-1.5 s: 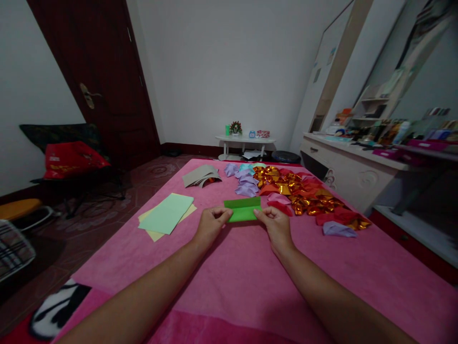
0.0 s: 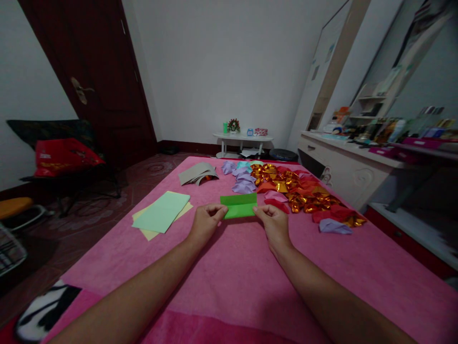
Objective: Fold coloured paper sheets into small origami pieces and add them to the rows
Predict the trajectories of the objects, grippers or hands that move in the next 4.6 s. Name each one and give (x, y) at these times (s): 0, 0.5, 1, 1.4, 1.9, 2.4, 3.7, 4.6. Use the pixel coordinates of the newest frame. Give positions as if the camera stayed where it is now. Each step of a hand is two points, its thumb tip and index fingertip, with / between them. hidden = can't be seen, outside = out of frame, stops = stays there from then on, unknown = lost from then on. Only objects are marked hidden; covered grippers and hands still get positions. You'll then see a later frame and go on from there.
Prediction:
bright green paper sheet: (239, 206) (239, 206) (238, 207) (239, 208) (228, 225) (227, 227) stops
left hand: (228, 209)/(229, 215) (227, 209)/(227, 214) (226, 210)/(226, 213) (227, 210)/(225, 216) (212, 230)/(208, 226) (213, 228)/(219, 223) (227, 237)/(220, 236) (223, 231)/(219, 233)
right hand: (256, 207)/(255, 211) (256, 208)/(256, 213) (254, 209)/(254, 213) (255, 209)/(255, 214) (244, 230)/(249, 231) (243, 232)/(243, 230) (244, 237)/(245, 247) (245, 237)/(248, 243)

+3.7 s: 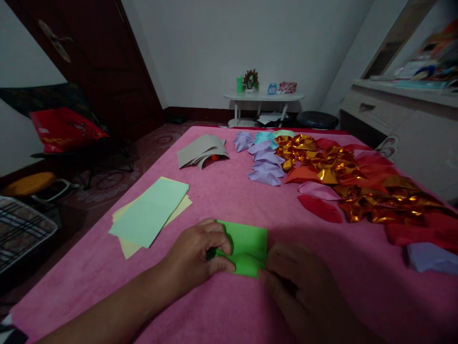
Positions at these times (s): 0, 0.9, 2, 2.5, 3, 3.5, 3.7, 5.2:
bright green paper sheet: (242, 248) (243, 249) (238, 244) (236, 240) (238, 248) (236, 247) (236, 246) (236, 240)
left hand: (240, 267)/(227, 260) (233, 251)/(227, 253) (246, 276)/(245, 271) (242, 271)/(237, 270) (235, 278)/(243, 268) (222, 258)/(229, 261) (218, 271)/(235, 261) (231, 260)/(226, 267)
right hand: (267, 271)/(269, 288) (268, 263)/(274, 277) (275, 270)/(257, 264) (251, 265)/(254, 274) (268, 268)/(261, 276) (273, 277)/(245, 265) (265, 278)/(242, 276) (256, 277)/(251, 287)

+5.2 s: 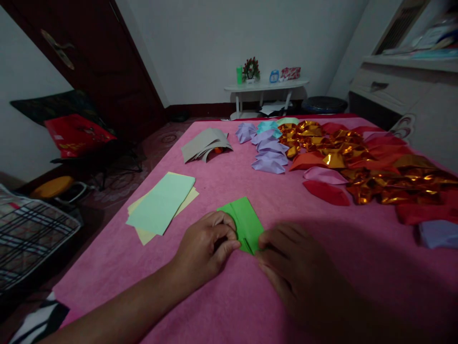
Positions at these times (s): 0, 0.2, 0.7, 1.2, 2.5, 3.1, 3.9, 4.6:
left hand: (239, 243)/(234, 249) (240, 242)/(234, 248) (240, 245)/(235, 239) (235, 238)/(239, 243) (241, 260)/(251, 247) (246, 266)/(253, 254) (244, 247)/(241, 246) (245, 238)/(241, 242)
right hand: (263, 257)/(258, 266) (264, 260)/(259, 268) (261, 264)/(249, 259) (262, 257)/(252, 260) (263, 246)/(258, 253) (258, 231)/(257, 238) (260, 239)/(249, 236) (266, 252)/(250, 255)

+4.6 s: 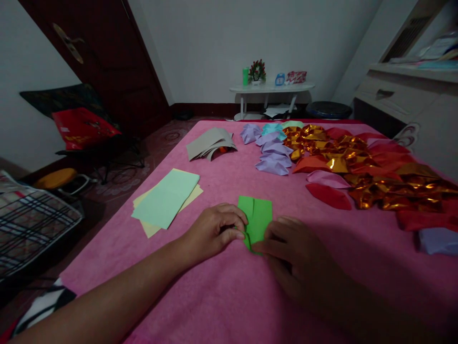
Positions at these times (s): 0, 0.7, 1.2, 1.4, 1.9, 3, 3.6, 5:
left hand: (248, 235)/(244, 239) (246, 232)/(242, 233) (249, 235)/(249, 238) (253, 242)/(249, 236) (254, 247)/(251, 237) (245, 257)/(252, 252) (243, 259)/(258, 250) (247, 259)/(260, 248)
right hand: (268, 250)/(252, 252) (268, 259)/(257, 261) (269, 259)/(255, 260) (271, 260)/(257, 264) (284, 250)/(263, 245) (263, 235)/(257, 244) (265, 232)/(268, 244) (265, 235)/(270, 246)

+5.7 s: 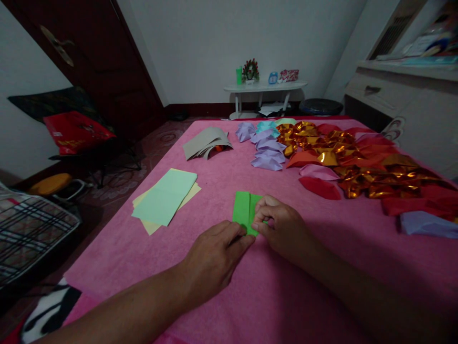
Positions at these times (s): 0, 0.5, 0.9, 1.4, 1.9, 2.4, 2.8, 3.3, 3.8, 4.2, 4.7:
bright green paper sheet: (247, 212) (247, 212) (249, 216) (274, 227) (278, 235) (290, 246) (274, 212) (273, 214) (290, 256) (270, 243) (267, 241)
left hand: (246, 249)/(258, 241) (246, 250)/(256, 243) (250, 255)/(257, 244) (258, 237)/(251, 241) (261, 237)/(248, 229) (275, 232)/(267, 233) (262, 214)/(253, 216) (259, 218)/(250, 218) (278, 231)/(273, 228) (283, 212)/(273, 211) (279, 207)/(270, 209)
right hand: (259, 224)/(263, 231) (254, 222)/(258, 221) (236, 199)/(237, 184) (278, 210)/(284, 214) (288, 219)/(296, 224) (276, 225)/(278, 231) (284, 217)/(278, 207) (283, 227)/(298, 246) (277, 221)/(287, 231) (278, 220)/(292, 236) (277, 217)/(287, 235)

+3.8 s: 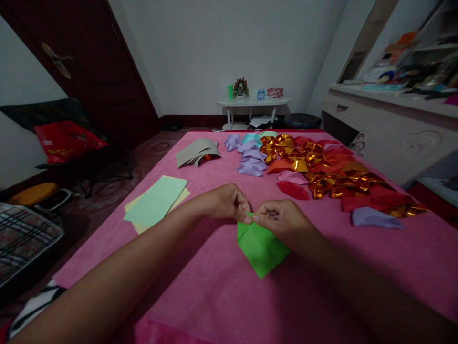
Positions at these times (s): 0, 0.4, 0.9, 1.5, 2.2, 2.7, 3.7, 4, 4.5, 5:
bright green paper sheet: (261, 246) (246, 237) (244, 235) (233, 230) (236, 225) (231, 221) stops
left hand: (252, 225)/(249, 223) (257, 209)/(250, 209) (255, 206)/(248, 208) (247, 208)/(246, 209) (225, 239)/(235, 236) (218, 251)/(231, 243) (218, 249)/(235, 238) (220, 249)/(233, 239) (222, 248)/(232, 243) (210, 234)/(227, 223)
right hand: (252, 217)/(260, 225) (252, 216)/(264, 229) (252, 214)/(261, 229) (256, 226)/(244, 223) (243, 237)/(239, 242) (242, 235)/(242, 240) (242, 231)/(243, 237) (242, 230)/(242, 237) (243, 230)/(241, 235) (238, 234)/(232, 244)

